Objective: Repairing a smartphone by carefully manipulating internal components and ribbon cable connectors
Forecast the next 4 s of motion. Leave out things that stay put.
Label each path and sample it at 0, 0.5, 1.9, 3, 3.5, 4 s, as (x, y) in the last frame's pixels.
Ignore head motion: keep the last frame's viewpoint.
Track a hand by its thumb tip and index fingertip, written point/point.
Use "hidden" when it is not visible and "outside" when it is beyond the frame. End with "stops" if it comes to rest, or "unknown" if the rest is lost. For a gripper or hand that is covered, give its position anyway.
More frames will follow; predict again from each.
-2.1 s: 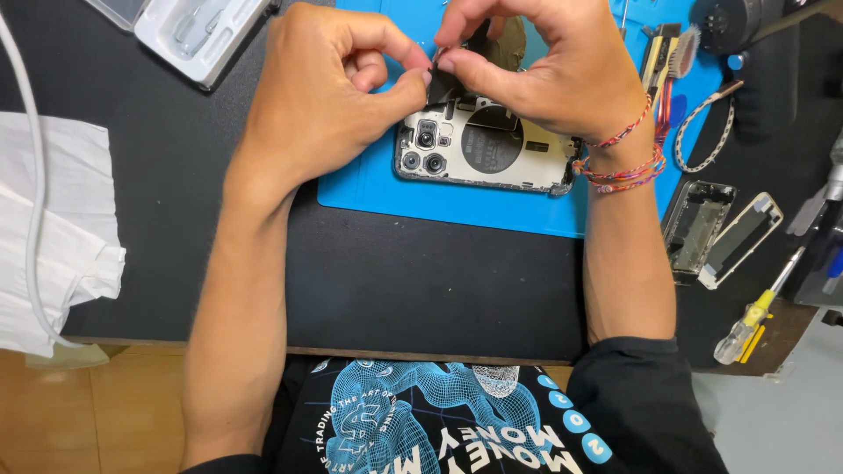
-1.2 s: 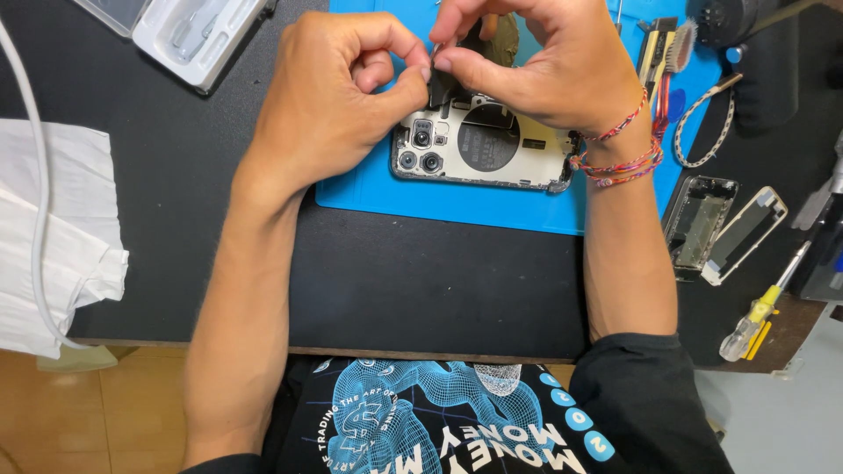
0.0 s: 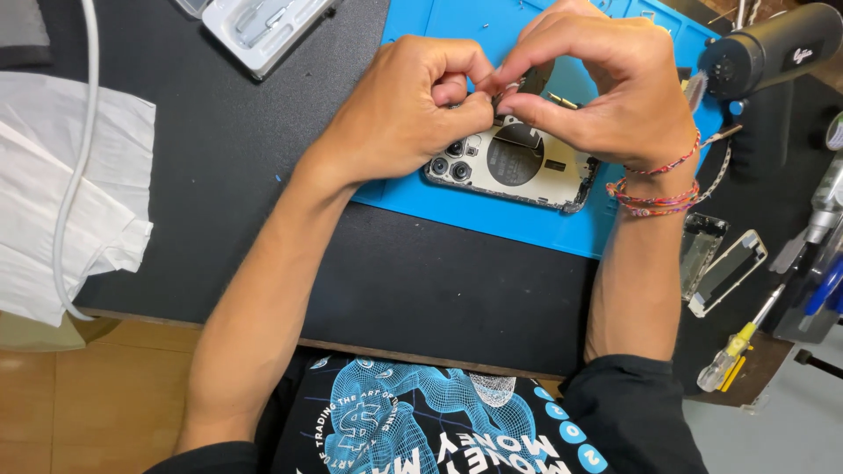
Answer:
dark round charging coil with flex cable: (528, 84) (519, 86) (513, 81) (514, 68) (511, 67) (509, 73)
left hand: (480, 107)/(478, 119) (477, 111)/(474, 123) (438, 51)/(428, 80) (490, 101)/(474, 94) (478, 121)/(484, 103) (463, 83)/(470, 78)
right hand: (491, 97)/(506, 78) (487, 95)/(520, 81) (515, 115)/(523, 115) (512, 104)/(517, 99) (509, 105)/(514, 89) (521, 75)/(536, 23)

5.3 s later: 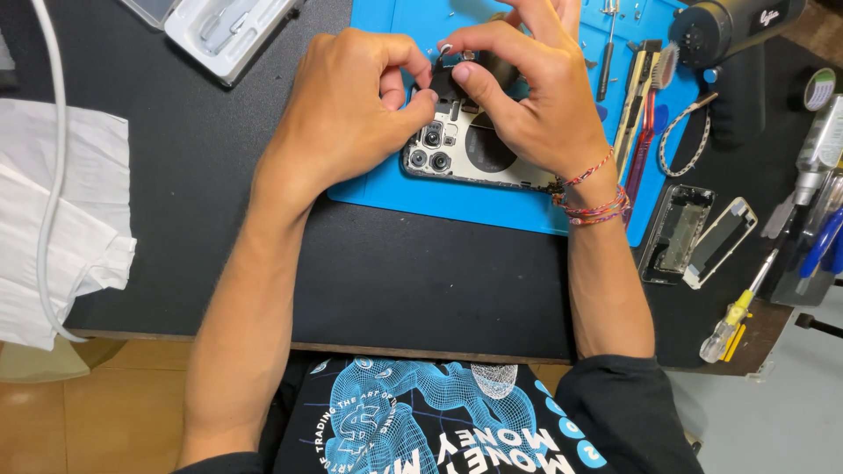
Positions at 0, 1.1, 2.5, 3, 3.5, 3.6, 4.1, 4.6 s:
dark round charging coil with flex cable: (477, 71) (478, 69) (484, 85) (488, 90) (489, 92) (491, 93) stops
left hand: (423, 97)/(423, 100) (420, 86)/(428, 93) (442, 96)/(438, 95) (447, 98)/(437, 114) (445, 102)/(437, 118) (445, 104)/(435, 120) (452, 96)/(439, 102) (443, 96)/(435, 116)
right hand: (455, 62)/(451, 54) (450, 61)/(458, 71) (458, 71)/(464, 76) (457, 78)/(463, 83) (457, 84)/(463, 88) (457, 86)/(462, 90) (450, 104)/(463, 87) (451, 97)/(467, 100)

